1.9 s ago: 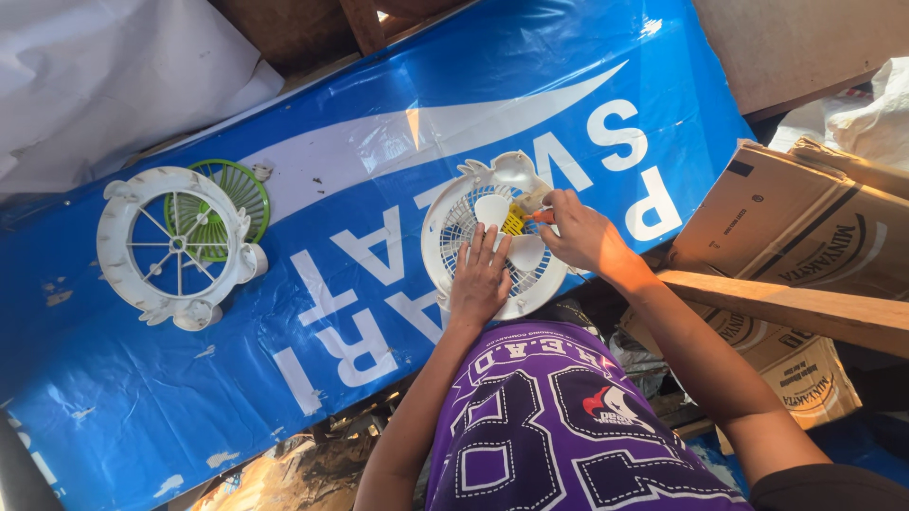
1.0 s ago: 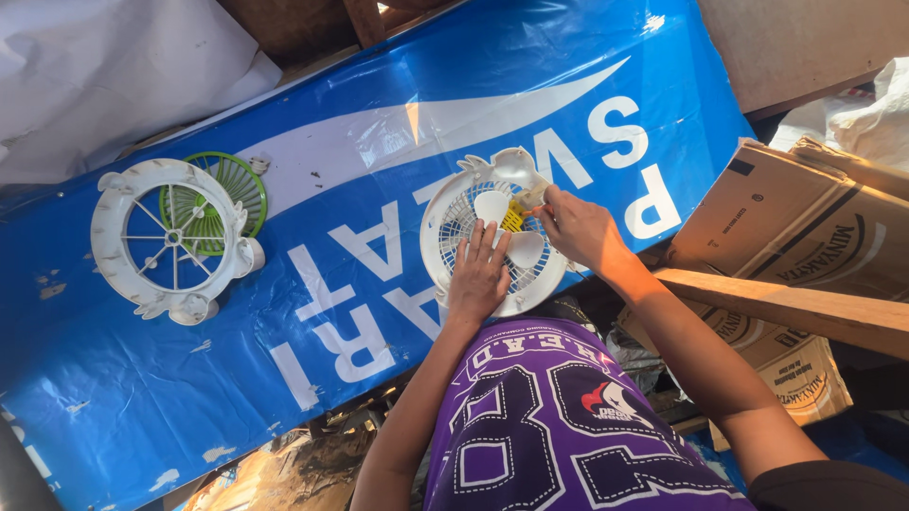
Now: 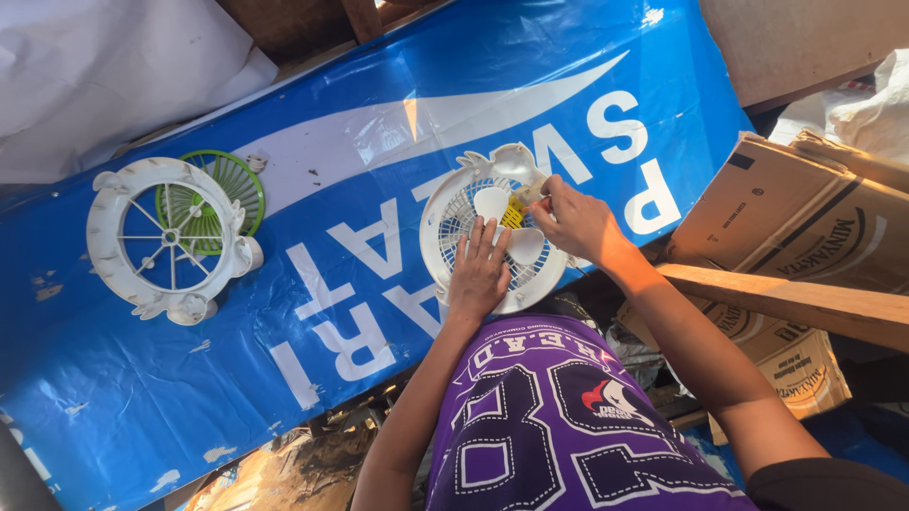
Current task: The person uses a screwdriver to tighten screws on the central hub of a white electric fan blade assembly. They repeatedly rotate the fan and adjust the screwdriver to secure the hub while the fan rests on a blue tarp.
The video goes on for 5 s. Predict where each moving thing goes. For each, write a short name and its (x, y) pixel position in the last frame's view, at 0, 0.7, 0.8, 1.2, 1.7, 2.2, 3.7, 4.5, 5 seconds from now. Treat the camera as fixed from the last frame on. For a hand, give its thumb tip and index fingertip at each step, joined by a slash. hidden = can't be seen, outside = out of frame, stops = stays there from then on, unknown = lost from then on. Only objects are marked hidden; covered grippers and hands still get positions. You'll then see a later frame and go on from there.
orange-handled screwdriver: (538, 207) (535, 207) (540, 210) (537, 208) (542, 209) (535, 210) (560, 197) (534, 198) (537, 203)
right hand: (536, 206)/(550, 195) (534, 210)/(550, 202) (535, 217)/(549, 204) (541, 210)/(554, 203) (539, 218)/(546, 194) (535, 211)/(546, 206) (564, 203)/(568, 185) (534, 205)/(533, 188) (538, 204)/(548, 198)

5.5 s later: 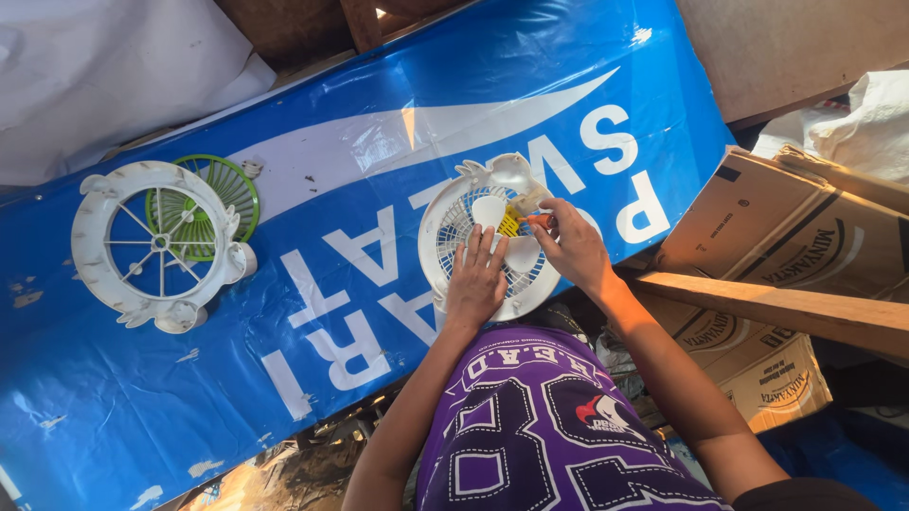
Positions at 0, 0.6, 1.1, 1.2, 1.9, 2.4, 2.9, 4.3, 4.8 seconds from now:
right hand: (534, 227)/(543, 206) (531, 234)/(536, 220) (532, 206)/(540, 200) (536, 211)/(542, 200) (539, 224)/(547, 215) (536, 222)/(539, 209) (539, 225)/(546, 220) (537, 224)/(544, 207) (553, 220)/(558, 205)

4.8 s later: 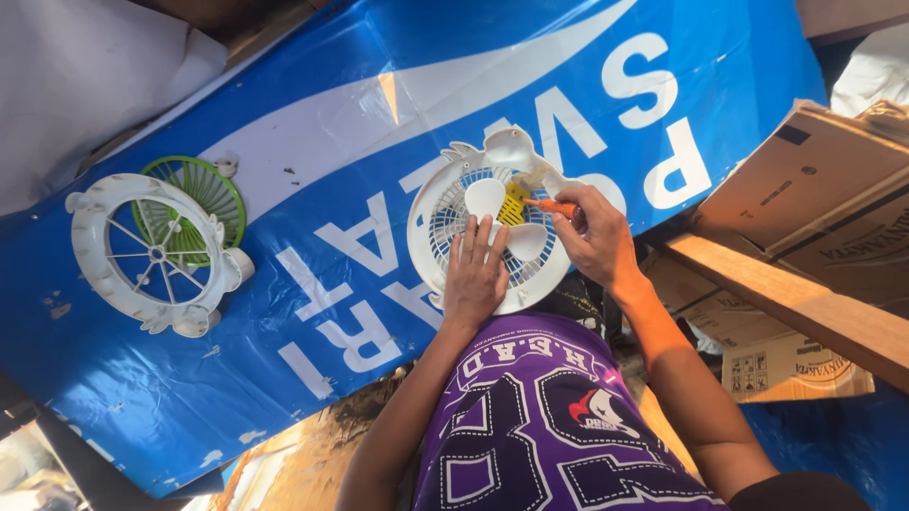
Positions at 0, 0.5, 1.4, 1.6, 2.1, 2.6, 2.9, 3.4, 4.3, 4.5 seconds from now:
orange-handled screwdriver: (554, 207) (543, 205) (535, 212) (533, 214) (534, 220) (534, 212) (547, 210) (559, 206) (526, 200) (528, 203)
right hand: (555, 217)/(561, 199) (543, 213)/(546, 197) (540, 215)/(543, 199) (539, 222)/(540, 207) (533, 222)/(552, 216) (527, 214)/(550, 208) (536, 218)/(558, 197) (558, 213)/(565, 195) (524, 225)/(528, 203) (529, 215)/(536, 202)

